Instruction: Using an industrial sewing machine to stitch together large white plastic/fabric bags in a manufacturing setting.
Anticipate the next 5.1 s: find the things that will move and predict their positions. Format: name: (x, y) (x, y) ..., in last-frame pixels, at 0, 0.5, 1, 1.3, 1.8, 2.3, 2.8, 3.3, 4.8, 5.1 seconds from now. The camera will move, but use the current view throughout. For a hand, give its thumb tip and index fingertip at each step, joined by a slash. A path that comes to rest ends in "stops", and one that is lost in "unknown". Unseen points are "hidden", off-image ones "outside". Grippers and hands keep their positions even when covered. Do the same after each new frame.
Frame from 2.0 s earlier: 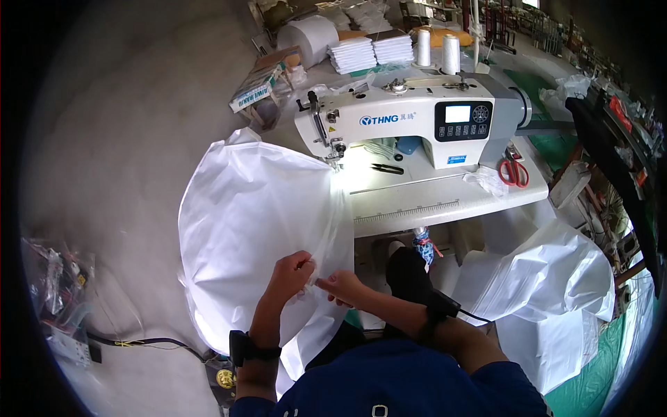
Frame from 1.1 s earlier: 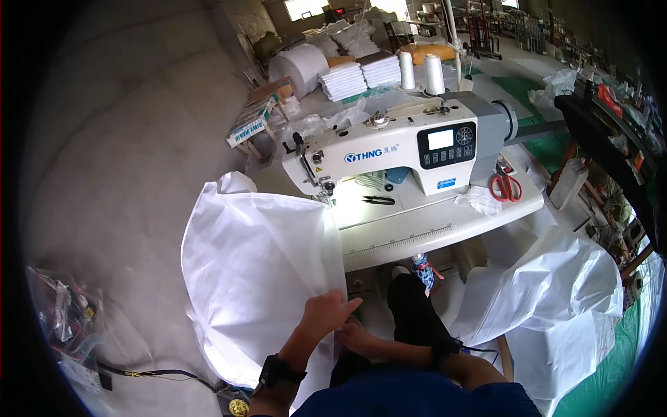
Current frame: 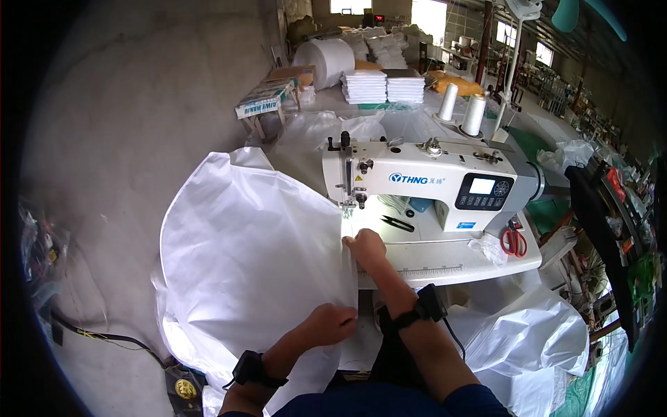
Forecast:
left hand: (353, 322)/(347, 323) (357, 293)/(352, 292) (341, 240)/(346, 232) (340, 235)/(342, 225) (352, 273)/(353, 270) (337, 247)/(342, 242) (339, 240)/(349, 228) (341, 239)/(349, 230) stops
right hand: (344, 240)/(359, 244) (356, 247)/(362, 244) (353, 256)/(355, 242) (354, 252)/(358, 244) (357, 248)/(356, 251) (353, 260)/(362, 257) (352, 240)/(356, 243) (351, 237)/(358, 239) (355, 241)/(365, 238) (350, 244)/(359, 241)

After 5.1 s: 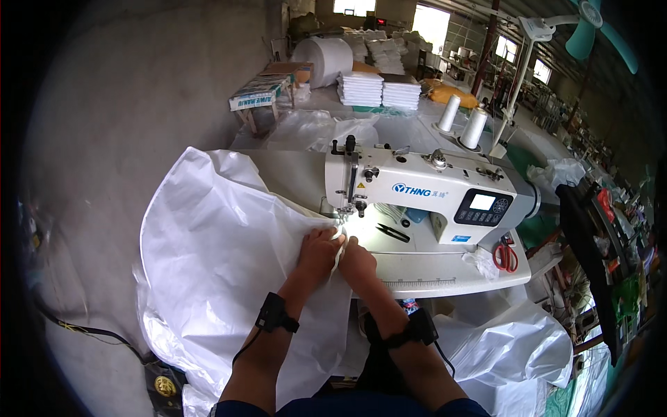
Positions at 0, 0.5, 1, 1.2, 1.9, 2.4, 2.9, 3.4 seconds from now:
large white woven plastic bag: (235, 265) (235, 264) (235, 265) (234, 268) (234, 266) (238, 275) (236, 287) (236, 297)
left hand: (337, 248)/(343, 237) (338, 247)/(342, 234) (337, 240)/(338, 230) (334, 239)/(336, 230) (292, 346)/(293, 339) (303, 359)/(302, 349) (297, 360)/(295, 358) (271, 356)/(262, 351)
right hand: (343, 250)/(351, 247) (341, 260)/(351, 244) (336, 253)/(342, 244) (340, 262)/(345, 257) (277, 318)/(265, 319) (319, 342)/(306, 340) (296, 392)/(293, 392) (305, 358)/(308, 359)

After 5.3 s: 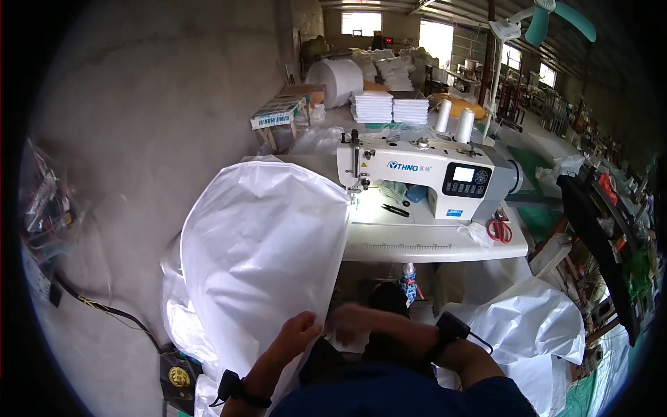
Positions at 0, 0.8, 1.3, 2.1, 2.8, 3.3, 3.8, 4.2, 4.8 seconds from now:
large white woven plastic bag: (261, 259) (265, 246) (269, 241) (271, 232) (261, 233) (234, 177) (265, 202) (284, 196) (289, 187)
left hand: (321, 326)/(319, 324) (338, 306)/(334, 306) (346, 288)/(342, 286) (310, 255)/(312, 249) (277, 244)/(275, 241) (314, 206)/(321, 200) (231, 221)/(234, 218) (255, 237)/(257, 232) (258, 238)/(257, 237)
right hand: (333, 324)/(335, 328) (350, 255)/(356, 239) (348, 264)/(358, 243) (351, 223)/(355, 218) (312, 284)/(309, 289) (291, 246)/(287, 252) (316, 272)/(311, 278) (373, 310)/(365, 313) (382, 315)/(374, 319)

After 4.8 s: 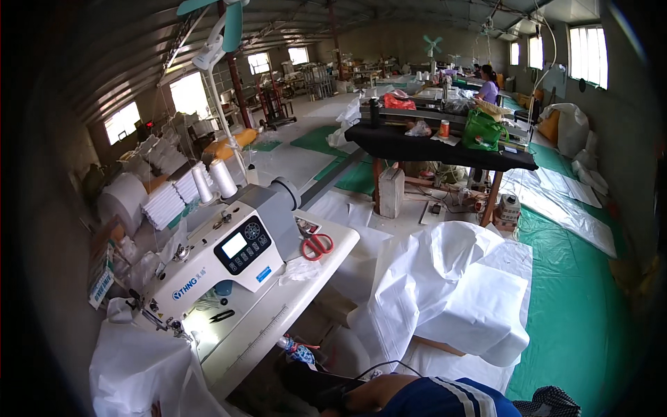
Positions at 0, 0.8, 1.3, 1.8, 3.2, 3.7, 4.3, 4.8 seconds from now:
large white woven plastic bag: (146, 370) outside outside outside (151, 366) (154, 367) (160, 373) (161, 371)
left hand: outside outside outside (143, 406)/(141, 397) outside outside outside outside
right hand: (303, 398)/(303, 404) outside outside outside outside outside outside outside

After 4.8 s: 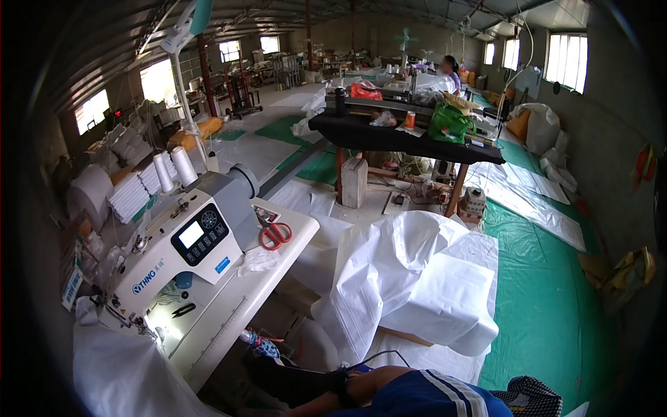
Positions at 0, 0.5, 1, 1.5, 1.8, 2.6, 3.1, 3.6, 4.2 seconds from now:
large white woven plastic bag: (127, 371) (126, 372) (122, 366) (123, 367) (122, 369) outside outside outside outside

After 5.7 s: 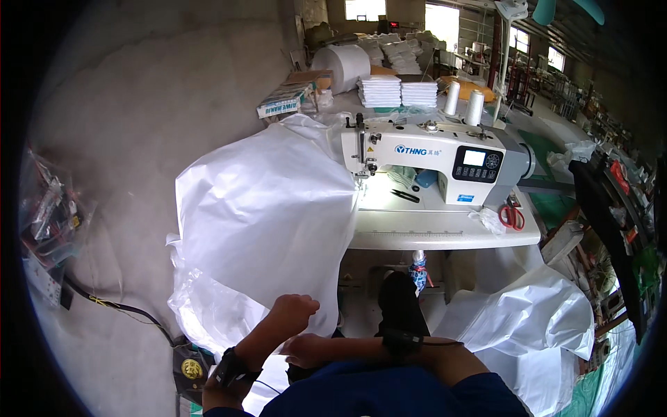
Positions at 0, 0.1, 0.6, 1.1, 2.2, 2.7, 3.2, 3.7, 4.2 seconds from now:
large white woven plastic bag: (263, 231) (262, 236) (261, 236) (258, 236) (270, 227) (270, 226) (269, 224) stops
left hand: (311, 313)/(309, 312) (315, 316)/(312, 316) (313, 312)/(314, 310) (320, 314)/(319, 311) (348, 293)/(346, 292) (356, 272)/(354, 273) (305, 238)/(298, 220) (299, 216)/(294, 201) (279, 225)/(270, 213)
right hand: (286, 357)/(281, 348) (313, 349)/(314, 339) (298, 363)/(302, 361) (301, 383)/(305, 382) (357, 242)/(365, 224) (354, 248)/(364, 227) (357, 242)/(364, 225) (359, 215)/(364, 207) (351, 273)/(351, 277)

